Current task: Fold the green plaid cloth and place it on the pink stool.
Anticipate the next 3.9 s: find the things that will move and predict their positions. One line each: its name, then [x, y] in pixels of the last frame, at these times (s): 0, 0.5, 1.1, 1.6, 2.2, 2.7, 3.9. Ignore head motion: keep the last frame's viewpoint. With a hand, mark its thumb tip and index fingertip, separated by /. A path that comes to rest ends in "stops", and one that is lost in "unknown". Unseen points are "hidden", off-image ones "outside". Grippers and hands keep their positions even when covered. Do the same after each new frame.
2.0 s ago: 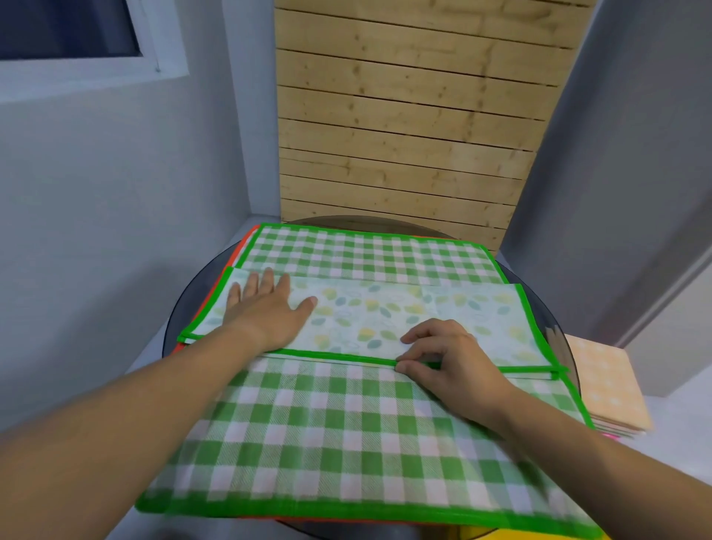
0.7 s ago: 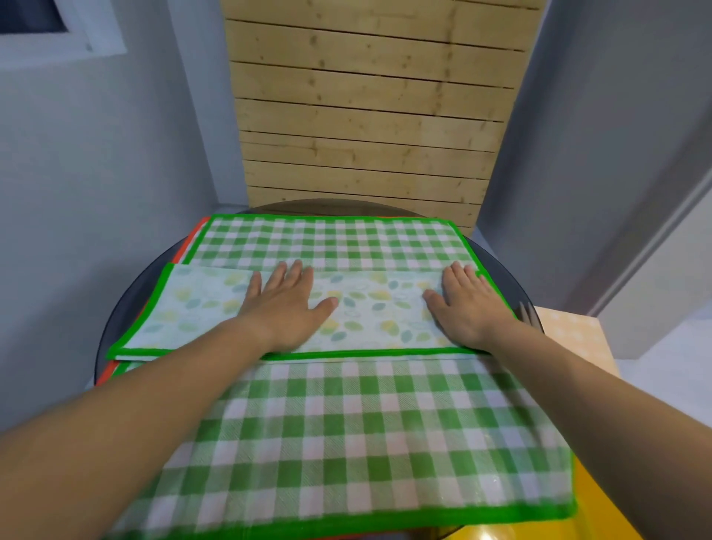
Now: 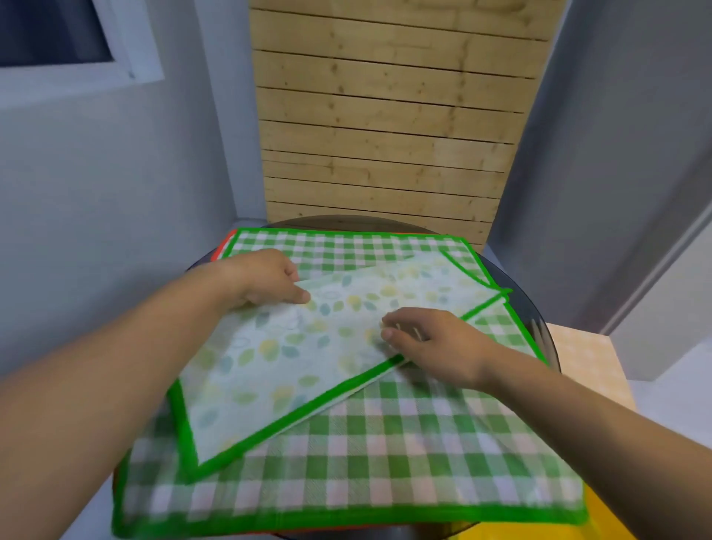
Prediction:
lemon-print cloth with green trim: [325, 340] [354, 355] [354, 368] [355, 372] [352, 340] [355, 313] [362, 331]
left hand: [311, 295]/[291, 299] [317, 372]/[315, 368] [350, 508]/[367, 415] [352, 512]/[367, 419] [262, 333]/[320, 340] [313, 347]/[312, 364] [360, 402]/[337, 348]
right hand: [384, 327]/[381, 323] [392, 403]/[389, 393] outside/[414, 522] outside/[413, 527] [410, 358]/[416, 365] [407, 300]/[424, 289] [370, 405]/[401, 370]

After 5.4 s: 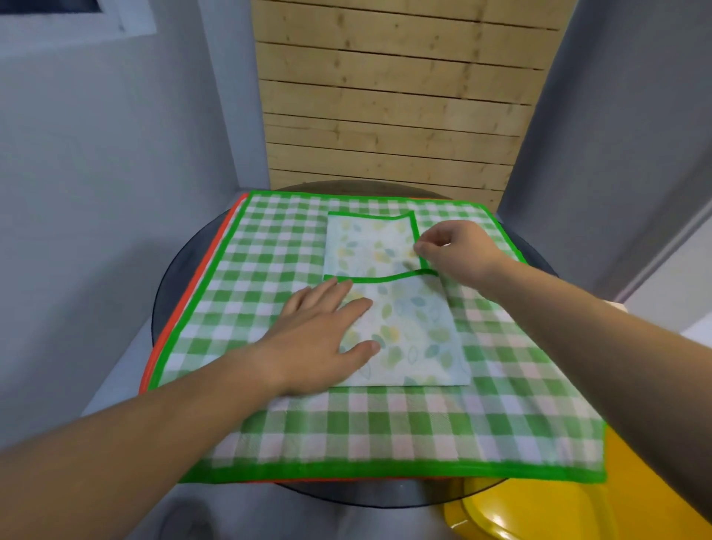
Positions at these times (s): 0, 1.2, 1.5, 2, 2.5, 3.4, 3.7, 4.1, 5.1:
lemon-print cloth with green trim: [384, 296] [380, 286] [386, 272] [404, 245] [395, 292] [396, 296] [398, 297] [400, 296] [453, 276]
left hand: [378, 339]/[374, 293] [368, 394]/[376, 314] [354, 334]/[358, 289] [354, 261]/[356, 265] [359, 295]/[334, 299] [382, 331]/[384, 297] [362, 337]/[381, 305] [355, 291]/[342, 261] [410, 278]/[402, 258]
right hand: [414, 242]/[418, 248] [440, 340]/[427, 340] [459, 274]/[461, 305] [441, 268]/[443, 260] [439, 306]/[446, 270] [432, 326]/[439, 295] [457, 336]/[445, 311] [464, 300]/[462, 280] [511, 287]/[523, 265]

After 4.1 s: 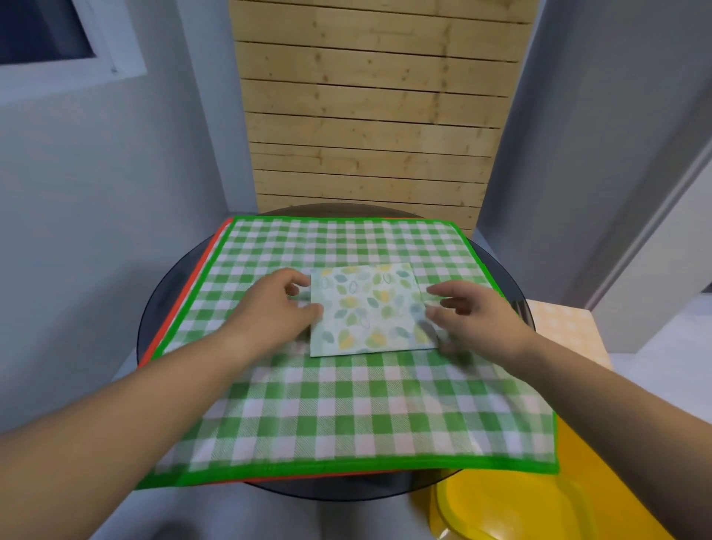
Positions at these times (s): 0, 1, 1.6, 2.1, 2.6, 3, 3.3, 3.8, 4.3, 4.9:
lemon-print cloth with green trim: [369, 308] [415, 288] [637, 317] [601, 339] [560, 326] [555, 334] [557, 334] [573, 333] stops
left hand: [325, 305]/[313, 279] [373, 291]/[366, 273] [591, 320]/[584, 302] [597, 342]/[582, 332] [576, 333]/[532, 316] [567, 344]/[520, 319] [566, 339]/[518, 313] [620, 301]/[569, 288] [405, 355]/[407, 344] [325, 477]/[342, 397]
right hand: [424, 310]/[424, 291] [464, 296]/[477, 275] outside [671, 349]/[667, 344] [610, 334]/[607, 330] [601, 342]/[602, 336] [601, 343]/[612, 336] [668, 320]/[668, 315] [488, 361]/[480, 350] [364, 494]/[362, 444]

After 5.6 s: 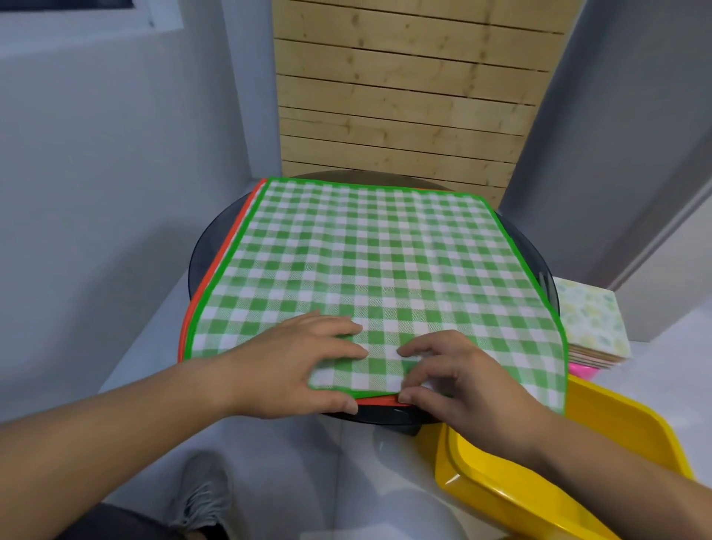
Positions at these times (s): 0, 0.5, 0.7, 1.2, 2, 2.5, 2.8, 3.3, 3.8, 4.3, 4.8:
green plaid cloth: [373, 273] [372, 269] [375, 268] [374, 254] [376, 258] [375, 264] [377, 262] [372, 259] [374, 263] [373, 274] [382, 263]
left hand: [359, 404]/[373, 343] [361, 370]/[364, 348] [357, 364]/[359, 365] [364, 286]/[360, 291] [350, 224]/[330, 230] [348, 221]/[343, 224] [350, 219]/[344, 223] [346, 221]/[349, 225] [347, 221]/[349, 225] [347, 221]/[347, 225] [351, 217]/[344, 208]
right hand: [400, 396]/[402, 397] [406, 368]/[413, 372] [408, 365]/[416, 374] [431, 307]/[443, 315] [401, 222]/[409, 229] [400, 229]/[411, 235] [400, 229]/[411, 233] [392, 259]/[399, 258] [423, 198]/[429, 195] [390, 195]/[401, 184] [404, 162]/[411, 168]

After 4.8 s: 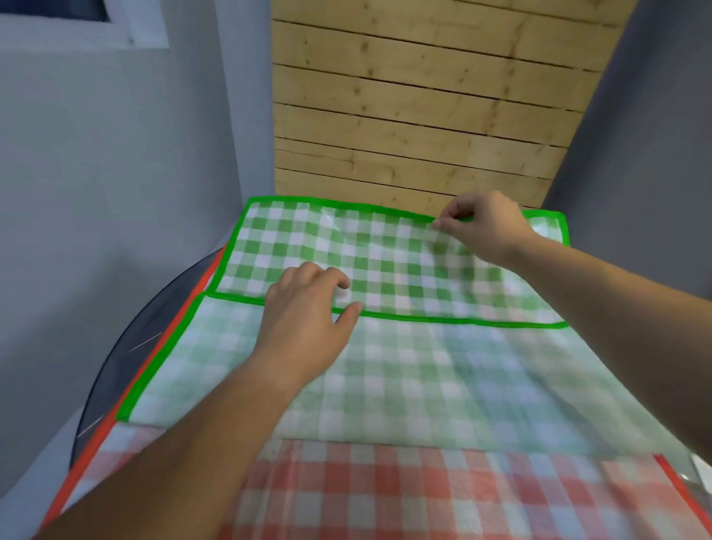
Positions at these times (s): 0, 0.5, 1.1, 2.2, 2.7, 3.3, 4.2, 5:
green plaid cloth: [389, 325] [437, 358] [412, 384] [413, 376] [391, 373] [400, 376] [401, 381] [353, 441]
left hand: [359, 299]/[349, 283] [412, 305]/[408, 274] [383, 443]/[389, 365] [410, 352]/[425, 306] [353, 343]/[320, 294] [390, 350]/[396, 303] [377, 332]/[371, 296] [333, 390]/[322, 385]
right hand: [434, 218]/[443, 226] [480, 278]/[492, 279] [472, 459]/[486, 476] [432, 367]/[435, 321] [441, 363]/[435, 322] [437, 364]/[433, 322] [496, 376]/[497, 378] [463, 443]/[448, 411]

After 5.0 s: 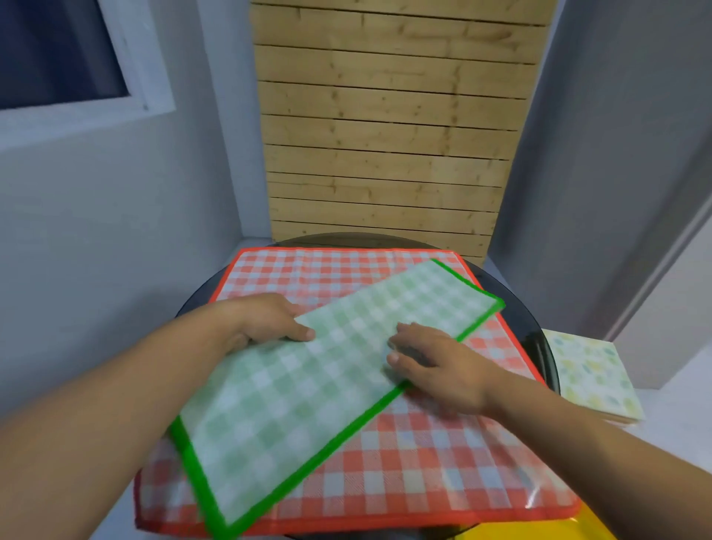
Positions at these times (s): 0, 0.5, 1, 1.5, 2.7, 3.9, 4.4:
green plaid cloth: [328, 367] [369, 363] [372, 372] [371, 378] [366, 333] [368, 350] [366, 350]
left hand: [314, 338]/[309, 340] [340, 359]/[330, 355] [369, 495]/[384, 411] [368, 506]/[387, 422] [334, 410]/[344, 355] [340, 388]/[329, 342] [373, 413]/[340, 353]
right hand: [389, 355]/[389, 347] [398, 399]/[396, 384] [399, 474]/[388, 427] outside/[413, 509] [408, 318]/[408, 330] [411, 388]/[410, 365] [378, 407]/[403, 373]

